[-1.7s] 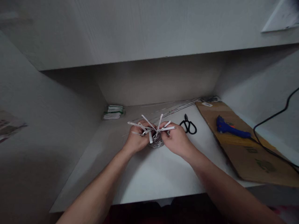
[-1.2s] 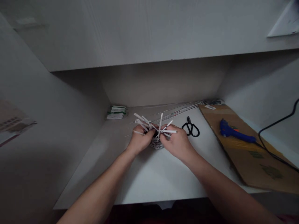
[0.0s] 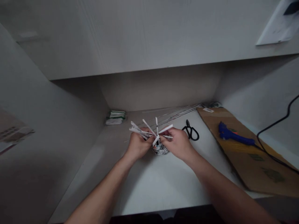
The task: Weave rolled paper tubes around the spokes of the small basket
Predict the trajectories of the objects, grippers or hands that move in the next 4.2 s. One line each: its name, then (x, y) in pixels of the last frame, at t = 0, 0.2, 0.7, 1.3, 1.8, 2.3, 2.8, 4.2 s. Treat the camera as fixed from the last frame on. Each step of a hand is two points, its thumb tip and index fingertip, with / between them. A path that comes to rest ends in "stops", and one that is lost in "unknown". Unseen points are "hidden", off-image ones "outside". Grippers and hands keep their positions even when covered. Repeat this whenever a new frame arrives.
left hand: (156, 138)/(157, 138) (155, 137)/(157, 136) (156, 138)/(158, 138) (156, 137)/(157, 137) (156, 137)/(159, 137) (158, 135)/(160, 134) (150, 132)/(152, 133) (154, 140)/(156, 141)
right hand: (161, 137)/(159, 135) (161, 137)/(159, 137) (163, 133)/(162, 134) (159, 138)/(157, 135) (163, 135)/(163, 137) (163, 139)/(162, 143) (162, 137)/(158, 139) (163, 137)/(164, 139)

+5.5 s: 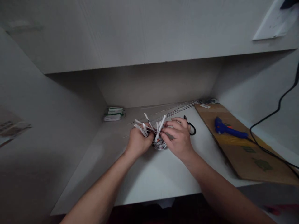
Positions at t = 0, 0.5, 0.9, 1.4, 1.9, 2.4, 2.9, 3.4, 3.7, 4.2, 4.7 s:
left hand: (152, 132)/(154, 133) (153, 132)/(156, 133) (152, 133)/(158, 134) (153, 132)/(158, 134) (154, 133)/(159, 130) (158, 133)/(159, 131) (154, 131)/(156, 130) (157, 130)/(155, 132) (158, 146)/(161, 130) (151, 137)/(157, 132) (155, 135)/(156, 133)
right hand: (162, 132)/(160, 132) (164, 131)/(163, 131) (163, 130)/(164, 127) (164, 134)/(161, 131) (164, 134)/(162, 134) (164, 134)/(161, 130) (165, 135)/(159, 135) (166, 134)/(160, 133) (166, 133)/(161, 132) (165, 133)/(159, 132) (164, 135)/(158, 134)

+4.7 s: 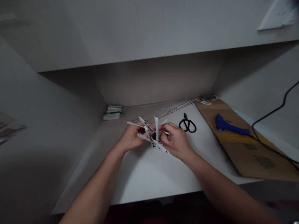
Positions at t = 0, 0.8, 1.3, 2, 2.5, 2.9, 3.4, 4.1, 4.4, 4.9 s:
right hand: (164, 133)/(157, 132) (161, 133)/(159, 131) (160, 132)/(160, 134) (162, 131)/(161, 130) (160, 133)/(158, 132) (162, 132)/(157, 132) (159, 133)/(157, 135) (157, 132)/(156, 135) (158, 131)/(156, 134) (156, 124)/(158, 126)

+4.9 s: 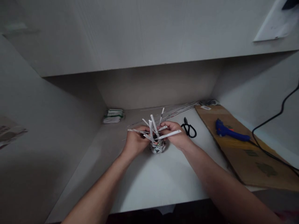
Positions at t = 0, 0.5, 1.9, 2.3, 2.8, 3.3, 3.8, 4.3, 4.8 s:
left hand: (152, 134)/(154, 133) (154, 136)/(156, 136) (157, 135)/(155, 135) (155, 136)/(154, 136) (155, 135)/(154, 134) (151, 132)/(150, 131) (150, 132)/(150, 131) (147, 133)/(147, 132) (148, 134)/(147, 133)
right hand: (156, 129)/(158, 131) (156, 131)/(158, 130) (159, 137)/(157, 130) (159, 137)/(157, 135) (159, 135)/(160, 135) (160, 129)/(159, 128) (158, 132)/(158, 131) (159, 131)/(158, 130) (157, 135)/(154, 133)

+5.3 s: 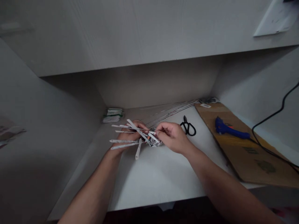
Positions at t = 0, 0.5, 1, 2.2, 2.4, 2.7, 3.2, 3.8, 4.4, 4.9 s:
small woven paper basket with spokes: (152, 139) (152, 139) (146, 131) (131, 119) (136, 122) (146, 135) (151, 142) (151, 146) stops
blue hot glue gun: (227, 129) (227, 129) (227, 129) (227, 129) (227, 129) (226, 129) (215, 134) (175, 150) (163, 156) (155, 162)
left hand: (147, 132)/(147, 131) (146, 131)/(144, 131) (137, 124)/(136, 123) (120, 114)/(119, 115) (125, 116)/(123, 116) (138, 125)/(138, 125) (145, 132)/(145, 132) (148, 135)/(147, 135) stops
right hand: (157, 133)/(157, 136) (157, 130)/(156, 133) (160, 124)/(161, 129) (157, 131)/(155, 128) (177, 130)/(175, 128) (236, 136)/(234, 126) unknown

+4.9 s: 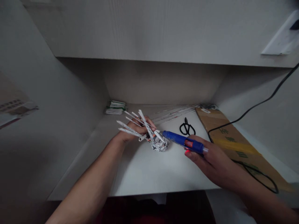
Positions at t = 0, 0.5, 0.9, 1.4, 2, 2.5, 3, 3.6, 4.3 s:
small woven paper basket with spokes: (157, 140) (155, 141) (151, 137) (147, 130) (141, 119) (136, 114) (135, 123) (133, 132) (135, 133)
blue hot glue gun: (186, 142) (183, 148) (202, 135) (230, 134) (225, 132) stops
long rolled paper tube: hidden hidden hidden hidden hidden (172, 116) (182, 111) (181, 114) (186, 117)
left hand: (157, 129)/(155, 129) (154, 130)/(154, 130) (150, 126)/(149, 126) (141, 122)/(140, 120) (131, 111)/(130, 110) (127, 108)/(126, 106) (132, 115)/(131, 113) (132, 120)/(132, 120) (133, 121)/(133, 120)
right hand: (186, 152)/(189, 153) (191, 152)/(191, 150) (208, 139)/(206, 132) (240, 138)/(229, 131) (199, 130)/(195, 127) (150, 127)/(149, 127) (155, 116)/(152, 115) (149, 126)/(141, 124) (150, 122)/(147, 122)

